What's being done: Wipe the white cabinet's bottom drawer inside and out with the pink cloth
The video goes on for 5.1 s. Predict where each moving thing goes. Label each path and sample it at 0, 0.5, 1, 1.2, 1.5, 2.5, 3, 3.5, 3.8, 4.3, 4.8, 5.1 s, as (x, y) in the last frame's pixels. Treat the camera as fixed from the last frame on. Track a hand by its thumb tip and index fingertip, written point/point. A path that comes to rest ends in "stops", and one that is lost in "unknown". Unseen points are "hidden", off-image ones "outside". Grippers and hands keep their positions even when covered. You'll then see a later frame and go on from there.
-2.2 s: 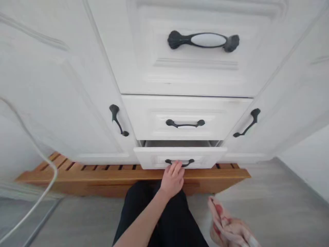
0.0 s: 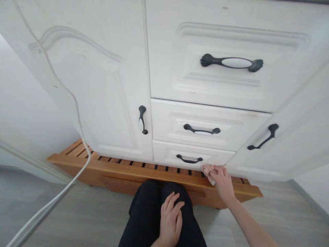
pink patterned cloth: (211, 173) (170, 143) (155, 159) (163, 162) (182, 168) outside (234, 233) (224, 243) (222, 238) outside outside outside
left hand: (177, 211)/(184, 203) (176, 211)/(183, 203) (174, 211)/(181, 203) (174, 211)/(182, 202) (174, 211)/(182, 203) (219, 221)/(219, 217) (212, 232)/(211, 231) (221, 236)/(221, 236) (220, 224)/(223, 233) (223, 246)/(222, 227) outside outside/(231, 227)
right hand: (213, 175)/(211, 174) (169, 153)/(161, 146) (154, 162)/(152, 156) (173, 166)/(160, 163) (193, 172)/(180, 168) outside/(233, 231) (247, 229)/(239, 223) (223, 236)/(215, 218) outside/(214, 214) outside/(230, 229) outside/(243, 237) outside

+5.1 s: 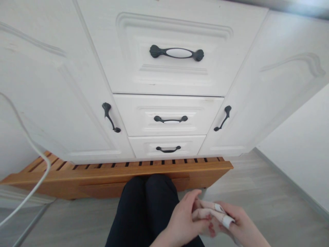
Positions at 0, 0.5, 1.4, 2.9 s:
pink patterned cloth: (213, 215) (208, 218) (204, 219) (186, 209)
left hand: (206, 225)/(202, 196) (207, 218)/(201, 221) (198, 204)/(197, 201) (190, 193)/(182, 177)
right hand: (214, 215)/(210, 216) (226, 194)/(225, 194) (203, 208)/(200, 198) (208, 203)/(205, 192)

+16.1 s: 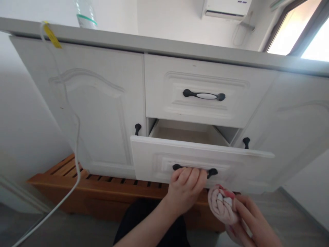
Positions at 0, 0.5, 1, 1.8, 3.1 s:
pink patterned cloth: (224, 207) (243, 165) (196, 128) (153, 156) (208, 145)
white middle drawer with black handle: (195, 165) (189, 142) stops
left hand: (199, 180)/(205, 172) (191, 153)/(196, 144) (193, 161)/(197, 148) outside/(196, 238) (198, 244)/(195, 238)
right hand: (231, 218)/(221, 201) (244, 166)/(249, 154) (206, 132)/(200, 124) (154, 161)/(148, 159) (214, 149)/(209, 143)

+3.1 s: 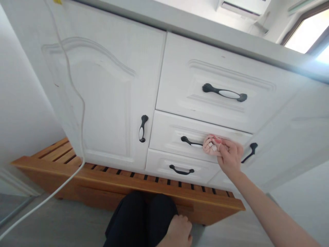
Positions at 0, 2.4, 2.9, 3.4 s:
pink patterned cloth: (214, 145) hidden hidden (219, 243)
white bottom drawer with black handle: (181, 168) (189, 168) (188, 174) (191, 217)
left hand: (192, 239)/(189, 232) (184, 183)/(190, 173) (186, 184)/(190, 175) (193, 236)/(197, 222)

